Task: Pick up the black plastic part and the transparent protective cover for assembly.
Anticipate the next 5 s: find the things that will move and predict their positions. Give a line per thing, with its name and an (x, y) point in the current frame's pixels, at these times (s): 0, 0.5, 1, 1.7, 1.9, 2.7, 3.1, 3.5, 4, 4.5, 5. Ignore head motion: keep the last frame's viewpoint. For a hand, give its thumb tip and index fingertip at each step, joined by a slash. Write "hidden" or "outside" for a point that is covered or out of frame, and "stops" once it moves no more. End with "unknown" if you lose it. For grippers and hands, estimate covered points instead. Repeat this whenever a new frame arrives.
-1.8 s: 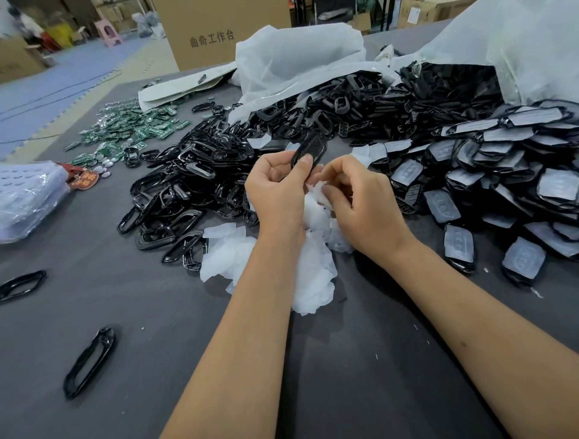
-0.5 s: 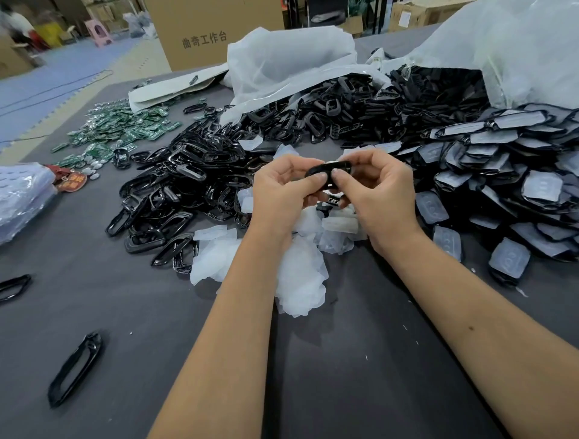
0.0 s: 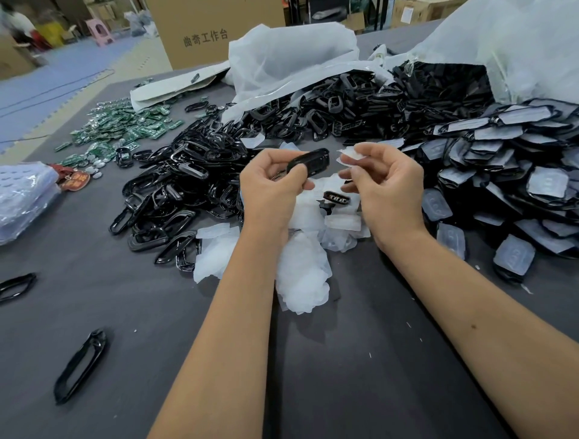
black plastic key fob shell: (308, 163) (314, 169) (325, 170) (327, 175) (328, 174) (335, 174) (335, 177) (336, 177) (330, 179) (314, 169) (321, 161)
translucent protective cover: (351, 155) (325, 169) (326, 174) (328, 176) (329, 176) (335, 174) (335, 178) (337, 177) (332, 179) (315, 169) hidden
left hand: (301, 175)/(301, 161) (304, 179)/(305, 164) (305, 180)/(317, 164) (321, 180)/(323, 167) (320, 178)/(318, 165) (327, 178)/(322, 171) (330, 181)/(325, 175) (327, 181)/(323, 176) (323, 184)/(319, 171) (306, 172)/(301, 165) (311, 161)/(314, 162)
right hand: (354, 166)/(355, 155) (336, 168)/(340, 168) (334, 169)/(346, 172) (337, 165)/(348, 171) (337, 166)/(349, 174) (340, 173)/(350, 169) (340, 175)/(345, 172) (350, 171)/(342, 169) (346, 175)/(333, 169) (325, 181)/(322, 161) (332, 173)/(325, 174)

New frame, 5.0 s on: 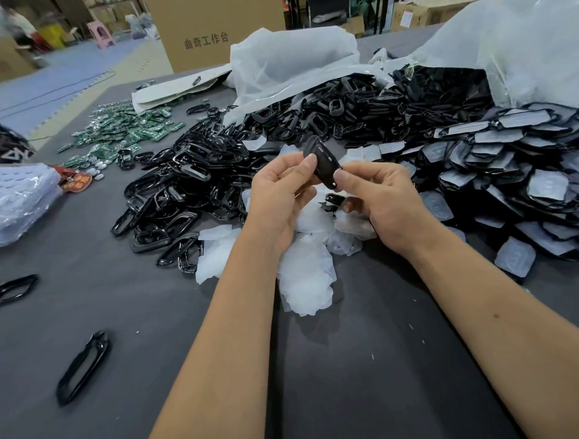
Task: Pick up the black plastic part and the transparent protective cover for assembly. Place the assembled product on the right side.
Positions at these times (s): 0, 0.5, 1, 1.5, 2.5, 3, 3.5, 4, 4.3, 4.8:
black plastic key fob shell: (323, 163) (330, 168) (337, 175) (352, 165) hidden hidden hidden hidden hidden hidden
small black button insert: (335, 200) (335, 200) (335, 200) (335, 200) (335, 200) (335, 200) (335, 200) (338, 185) (341, 175) (345, 159)
left hand: (314, 163)/(316, 164) (319, 164)/(326, 165) (328, 169)/(333, 172) (338, 168)/(339, 166) (380, 146)/(390, 142) (310, 147)/(324, 121) (326, 143)/(314, 137) (312, 162)/(306, 161) (297, 132)/(286, 149) (269, 159)/(271, 164)
right hand: (335, 176)/(327, 176) (346, 177)/(340, 155) (351, 175)/(339, 155) (366, 169)/(361, 143) (446, 121)/(415, 125) (358, 186)/(349, 177) (353, 171)/(349, 151) (310, 211)/(329, 193) (340, 177)/(334, 183) (339, 171)/(334, 150)

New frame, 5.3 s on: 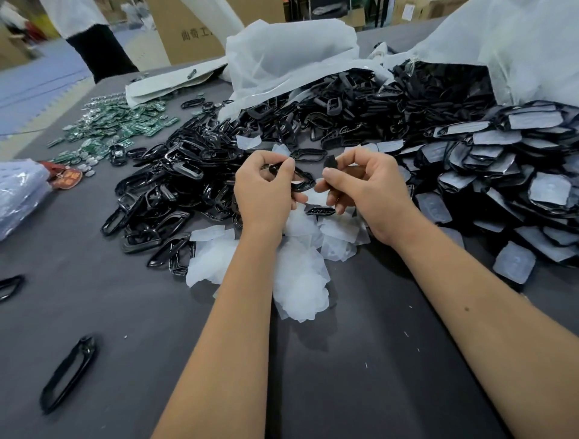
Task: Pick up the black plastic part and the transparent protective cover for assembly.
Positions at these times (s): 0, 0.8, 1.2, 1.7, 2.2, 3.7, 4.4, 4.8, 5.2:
black plastic key fob shell: (293, 178) (303, 160) (306, 173) (319, 177) (322, 175) (320, 172) (321, 170) (323, 169) (326, 169)
small black button insert: (330, 164) (322, 170) (325, 165) (324, 170) (324, 175) (322, 173) (322, 171) stops
left hand: (290, 163)/(288, 165) (294, 151)/(303, 158) (295, 162)/(305, 157) (305, 185)/(311, 163) (305, 179)/(315, 169) (321, 183)/(315, 176) (318, 182)/(314, 174) (320, 180)/(316, 171) (315, 173)/(316, 170)
right hand: (325, 173)/(332, 172) (329, 172)/(329, 165) (334, 167)/(340, 163) (333, 169)/(340, 166) (335, 172)/(344, 173) (330, 171)/(339, 169) (328, 170)/(345, 164) (330, 171)/(339, 167) (331, 172)/(339, 166)

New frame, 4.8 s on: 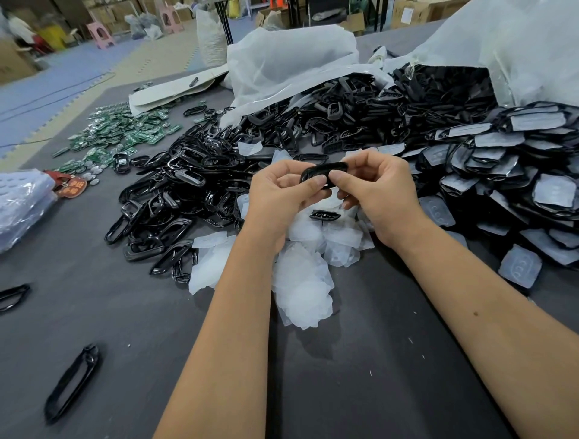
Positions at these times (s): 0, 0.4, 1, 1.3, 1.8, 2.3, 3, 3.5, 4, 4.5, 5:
black plastic key fob shell: (324, 174) (327, 174) (325, 174) (321, 176) (280, 159) (291, 163) (289, 164) (292, 166) (293, 166) (294, 167) (299, 168)
small black button insert: (325, 175) (327, 175) (325, 175) (322, 177) (281, 159) (292, 163) (290, 164) (292, 166) (293, 166) (295, 167) (299, 168)
translucent protective cover: hidden hidden hidden hidden hidden (324, 192) (333, 185) (324, 182) (333, 181) (337, 173) (331, 161)
left hand: (321, 185)/(317, 176) (316, 179)/(317, 175) (317, 184)/(318, 176) (317, 183)/(315, 175) (279, 168)/(273, 162) (290, 172)/(284, 164) (287, 171)/(282, 164) (290, 173)/(284, 163) (291, 174)/(286, 163) (293, 175)/(288, 165) (292, 177)/(290, 165)
right hand: (331, 176)/(340, 172) (332, 177)/(340, 171) (331, 178)/(341, 173) (331, 176)/(343, 177) (291, 243)/(304, 223) (318, 176)/(325, 187) (333, 158)/(346, 191) (329, 176)/(328, 177) (326, 181)/(330, 180) (315, 186)/(321, 184) (332, 169)/(324, 168)

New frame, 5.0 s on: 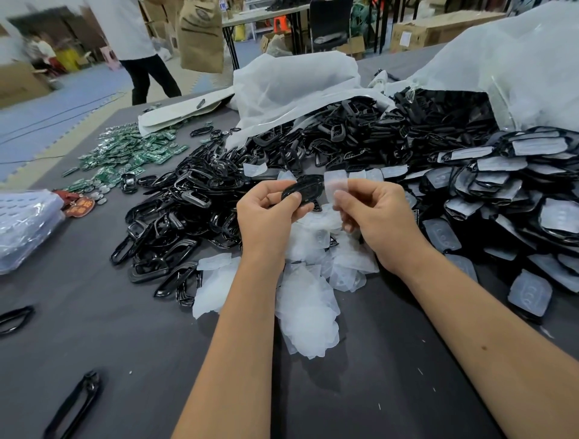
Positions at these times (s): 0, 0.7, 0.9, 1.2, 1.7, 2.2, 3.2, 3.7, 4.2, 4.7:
black plastic key fob shell: (303, 190) (305, 193) (313, 194) (319, 196) (324, 198) (324, 199) (327, 199) (328, 199) (333, 198) (334, 199)
translucent protective cover: (336, 185) (327, 198) (331, 194) (326, 198) (326, 199) (325, 200) (328, 200) (329, 201) (333, 200) (334, 201)
left hand: (297, 199)/(295, 188) (299, 201)/(299, 185) (304, 203)/(307, 188) (312, 204)/(313, 189) (303, 206)/(323, 190) (305, 203)/(324, 189) (318, 203)/(321, 194) (317, 203)/(320, 194) (319, 203)/(325, 191) (321, 204)/(327, 192)
right hand: (336, 192)/(328, 191) (338, 193)/(331, 194) (341, 189)/(334, 187) (334, 193)/(342, 194) (338, 188)/(345, 194) (337, 187)/(345, 193) (340, 186)/(348, 196) (337, 189)/(349, 198) (336, 195)/(344, 194) (337, 197)/(343, 197)

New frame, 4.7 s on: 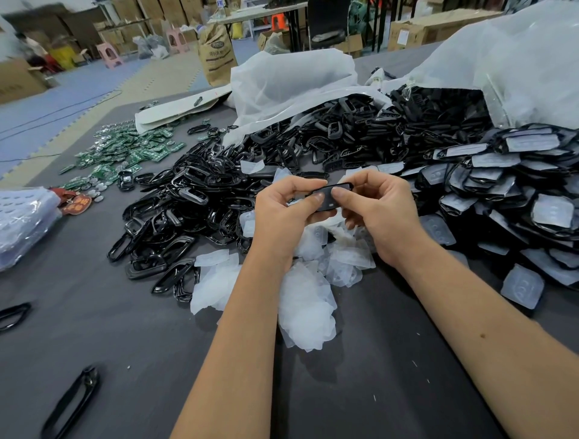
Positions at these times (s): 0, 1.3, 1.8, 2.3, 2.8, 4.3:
black plastic key fob shell: (330, 196) (319, 198) (309, 186) (313, 182) (315, 185) (324, 181)
left hand: (318, 200)/(323, 188) (312, 201)/(311, 193) (283, 172)/(302, 182) (303, 184)/(309, 183) (303, 183)/(313, 188) (318, 190)/(319, 194)
right hand: (334, 193)/(340, 193) (351, 187)/(340, 186) (321, 195)/(317, 185) (330, 196)/(322, 180) (331, 199)/(326, 180) (331, 189)/(327, 190)

